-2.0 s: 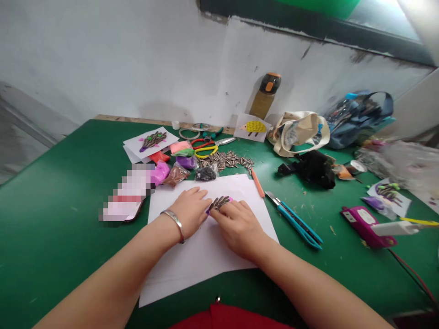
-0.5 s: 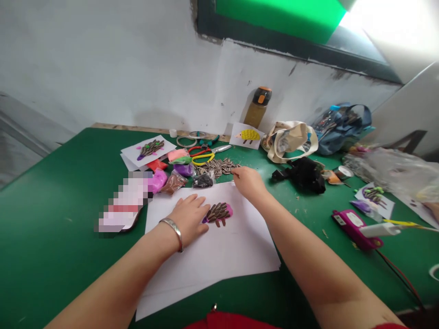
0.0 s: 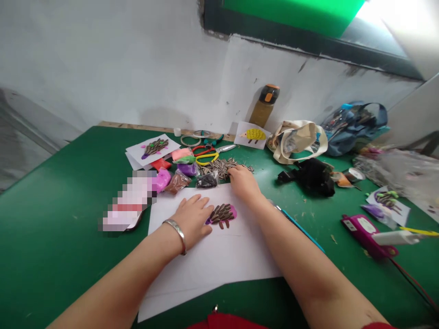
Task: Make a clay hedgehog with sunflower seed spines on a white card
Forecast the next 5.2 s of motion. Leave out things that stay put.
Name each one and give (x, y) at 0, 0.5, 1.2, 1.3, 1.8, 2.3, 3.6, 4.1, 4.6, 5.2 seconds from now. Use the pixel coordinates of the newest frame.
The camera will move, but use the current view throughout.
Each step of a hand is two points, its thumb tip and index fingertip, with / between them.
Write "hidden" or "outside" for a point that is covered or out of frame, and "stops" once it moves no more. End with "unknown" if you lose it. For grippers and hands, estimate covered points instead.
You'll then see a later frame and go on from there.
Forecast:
sunflower seed: hidden (238, 189) (242, 198) (243, 199) (240, 205) (239, 208) (235, 207) (234, 206) stops
right hand: (233, 175)/(228, 178) (243, 188)/(237, 188) (246, 197)/(240, 198) (246, 198)/(240, 199) (244, 202)/(238, 204) (245, 207)/(238, 209) (242, 206)/(237, 208) (240, 205)/(234, 205) (237, 205)/(232, 207) (239, 204)/(231, 203)

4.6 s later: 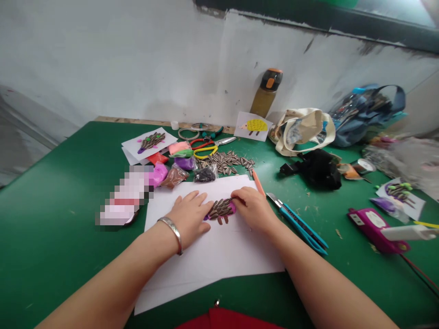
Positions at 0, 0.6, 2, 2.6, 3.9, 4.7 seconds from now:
sunflower seed: hidden hidden (237, 162) (233, 202) stops
left hand: (207, 224)/(210, 214) (206, 224)/(212, 210) (208, 229)/(215, 205) stops
right hand: (236, 199)/(230, 201) (238, 198)/(229, 197) (242, 171)/(236, 171) (238, 203)/(234, 204) (240, 201)/(235, 204) (236, 177)/(230, 179)

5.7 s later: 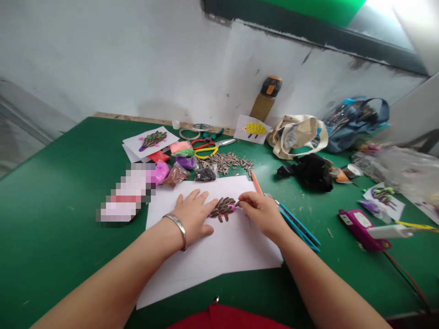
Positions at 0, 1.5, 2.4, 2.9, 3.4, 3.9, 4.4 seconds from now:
sunflower seed: hidden hidden hidden (231, 163) (241, 207) (236, 206) (232, 209)
right hand: (242, 203)/(238, 202) (239, 203)/(237, 209) (242, 179)/(236, 184) (238, 171)/(232, 171) (244, 202)/(239, 202) (240, 207)/(235, 209) (236, 207)/(235, 211)

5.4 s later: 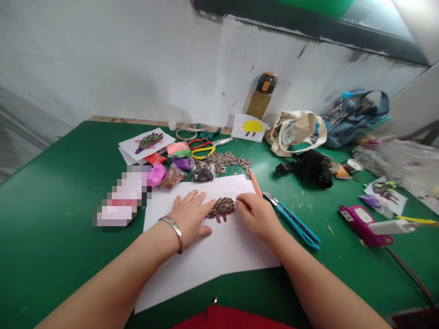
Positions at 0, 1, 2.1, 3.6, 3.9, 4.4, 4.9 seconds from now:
left hand: (208, 228)/(215, 202) (211, 229)/(212, 206) (204, 222)/(202, 216) (205, 237)/(203, 229) stops
right hand: (237, 203)/(234, 203) (213, 234)/(210, 203) (211, 211)/(210, 215) (212, 208)/(212, 215) (213, 207)/(213, 213) stops

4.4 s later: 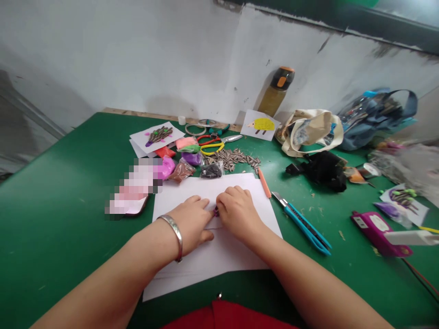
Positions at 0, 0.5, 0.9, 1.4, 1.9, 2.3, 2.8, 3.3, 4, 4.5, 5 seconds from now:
white card with clay hedgehog: (218, 213) (218, 213) (218, 213) (218, 213) (218, 213) (218, 213) (218, 213) (221, 210) (227, 206) (227, 205) (224, 207)
left hand: (214, 235)/(212, 223) (214, 235)/(211, 224) (214, 235)/(210, 225) (214, 235)/(211, 224) (214, 236)/(211, 224) (214, 236)/(212, 223) (217, 234)/(212, 223) (213, 233)/(208, 224) (211, 224)/(208, 214) (212, 219)/(215, 202) (212, 218)/(214, 201)
right hand: (221, 202)/(221, 208) (221, 202)/(220, 208) (223, 200)/(222, 206) (221, 202)/(221, 208) (221, 203)/(221, 209) (220, 204)/(220, 210) (220, 204)/(220, 210) (226, 202)/(221, 208) (257, 187)/(247, 187) (244, 200)/(234, 194) (250, 192)/(237, 189)

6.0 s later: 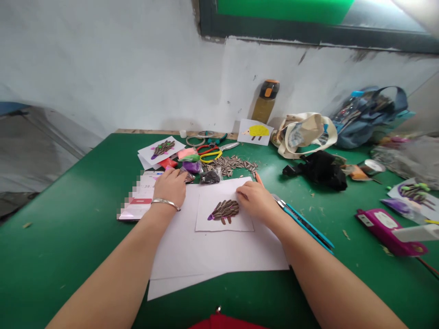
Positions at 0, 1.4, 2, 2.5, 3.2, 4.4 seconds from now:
bag of green clay: (191, 158) (187, 157) (211, 187) stops
left hand: (183, 181)/(187, 173) (188, 175)/(191, 178) (216, 194)/(213, 176) (216, 194)/(215, 181) (218, 194)/(215, 192) (219, 196)/(215, 189)
right hand: (241, 194)/(238, 198) (193, 153)/(190, 155) (224, 187)/(225, 184) (226, 187)/(222, 187) (224, 189)/(221, 188) (226, 190)/(214, 190)

